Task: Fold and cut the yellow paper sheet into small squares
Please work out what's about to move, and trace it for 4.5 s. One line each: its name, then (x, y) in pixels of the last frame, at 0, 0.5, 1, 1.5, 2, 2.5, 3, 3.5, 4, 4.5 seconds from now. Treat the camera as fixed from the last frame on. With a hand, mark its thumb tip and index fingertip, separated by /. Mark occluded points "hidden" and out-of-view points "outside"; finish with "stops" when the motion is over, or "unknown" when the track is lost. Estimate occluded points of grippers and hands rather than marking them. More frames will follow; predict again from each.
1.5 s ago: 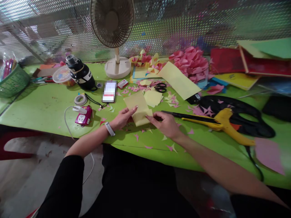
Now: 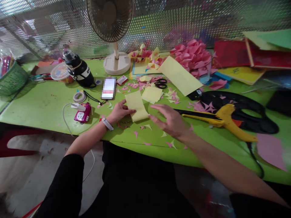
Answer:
left hand: (137, 111)/(133, 103) (130, 105)/(125, 92) (137, 130)/(134, 111) (136, 135)/(137, 114) (136, 134)/(137, 114) (136, 134)/(135, 115) (138, 141)/(136, 121) (137, 143)/(137, 121) (137, 143)/(137, 121) (131, 137)/(137, 122)
right hand: (147, 117)/(145, 109) (139, 137)/(136, 115) (138, 137)/(136, 115) (137, 136)/(135, 115) (137, 136)/(134, 115) (137, 135)/(134, 115) (137, 134)/(134, 115) (142, 116)/(144, 116) (139, 123)/(146, 121) (143, 120)/(150, 121)

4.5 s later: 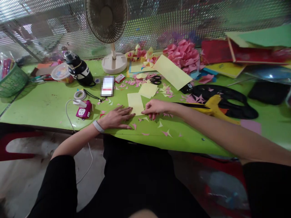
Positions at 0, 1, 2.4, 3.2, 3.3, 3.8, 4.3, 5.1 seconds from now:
yellow and black utility knife: (190, 106) (190, 106) (167, 106) (164, 109) (164, 109) (163, 111) (157, 113) (150, 120)
left hand: (130, 130)/(135, 116) (122, 109)/(117, 112) (133, 110)/(129, 109) (130, 112)/(135, 105) stops
right hand: (141, 114)/(148, 114) (140, 115)/(146, 116) (159, 109)/(155, 100) (157, 110)/(150, 109) (157, 110)/(150, 109) (158, 112)/(151, 110) (155, 115)/(148, 112) (152, 120)/(145, 118)

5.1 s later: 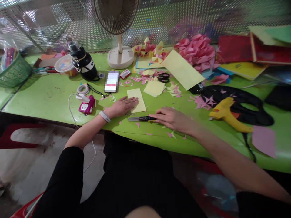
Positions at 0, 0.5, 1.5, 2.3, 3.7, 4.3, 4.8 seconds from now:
yellow paper strip: (137, 101) (137, 102) (136, 103) (137, 99) (144, 99) stops
yellow and black utility knife: (156, 119) (180, 106) (188, 109) stops
left hand: (132, 108)/(139, 103) (133, 109)/(139, 99) (133, 108)/(135, 95) (130, 98)/(128, 95) (145, 102)/(147, 96) (145, 101)/(148, 96) (145, 102)/(148, 99)
right hand: (155, 120)/(148, 117) (165, 107)/(162, 105) (156, 86)/(158, 80) (142, 105)/(137, 105) (149, 98)/(153, 105) (149, 98)/(152, 105) (148, 98)/(150, 104)

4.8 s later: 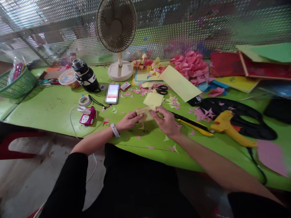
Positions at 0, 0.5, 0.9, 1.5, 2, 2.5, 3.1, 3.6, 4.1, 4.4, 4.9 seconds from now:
yellow paper strip: (145, 113) (148, 114) (148, 115) (147, 119) (143, 115) (138, 112) stops
left hand: (146, 115)/(149, 111) (146, 114)/(146, 114) (147, 115)/(146, 114) (147, 114)/(144, 116) (141, 111)/(139, 114) (136, 106)/(135, 111) (134, 106)/(135, 106) (143, 138)/(143, 116) (137, 139)/(139, 118) (138, 139)/(139, 117) (135, 137)/(139, 117)
right hand: (149, 112)/(151, 116) (151, 110)/(151, 110) (151, 110)/(153, 112) (148, 111)/(150, 115) (142, 114)/(147, 116) (138, 123)/(138, 108) (138, 134)/(137, 114) (139, 134)/(136, 115) (144, 127)/(145, 114) (137, 118)/(145, 120) (150, 116)/(156, 116)

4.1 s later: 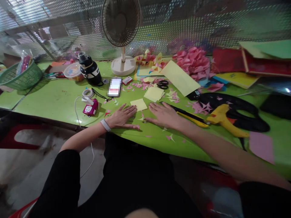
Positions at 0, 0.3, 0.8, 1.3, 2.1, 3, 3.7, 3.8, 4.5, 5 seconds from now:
yellow and black utility knife: (187, 116) (187, 116) (187, 116) (187, 116) (187, 116) (179, 110) (171, 111) (172, 111) (169, 110) (167, 109)
left hand: (137, 129)/(139, 110) (137, 129)/(139, 109) (135, 127)/(139, 109) (139, 107)/(131, 111) (130, 110)/(122, 111) (137, 105)/(137, 101) (138, 106)/(137, 102) (137, 106)/(137, 102) (138, 104)/(142, 95) (137, 109)/(143, 104)
right hand: (143, 118)/(145, 107) (137, 110)/(145, 112) (150, 109)/(156, 108) (142, 112)/(151, 113) (140, 113)/(150, 114) (172, 112)/(175, 112) (165, 113)/(164, 114) (165, 114)/(164, 114) (161, 114)/(160, 111) (160, 110)/(155, 109)

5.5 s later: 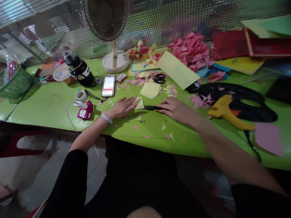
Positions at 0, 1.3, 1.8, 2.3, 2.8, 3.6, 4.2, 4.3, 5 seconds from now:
yellow paper strip: (138, 104) (138, 104) (136, 105) (137, 107) (148, 90) hidden hidden hidden hidden
yellow paper strip: (178, 70) (178, 70) (178, 70) (178, 70) (178, 70) (160, 88) (146, 105) (139, 105) (135, 105)
yellow and black utility knife: (163, 108) (156, 111) (180, 106) (192, 111) stops
left hand: (134, 107)/(138, 99) (135, 106)/(138, 98) (135, 110)/(136, 99) (134, 112)/(139, 100) (136, 111)/(137, 93) (133, 99)/(135, 96) (133, 97)/(140, 104) (135, 97)/(137, 95) (131, 96)/(130, 94)
right hand: (159, 110)/(153, 110) (150, 112)/(146, 113) (180, 107)/(172, 105) (151, 105)/(150, 101) (151, 87)/(154, 80) unknown

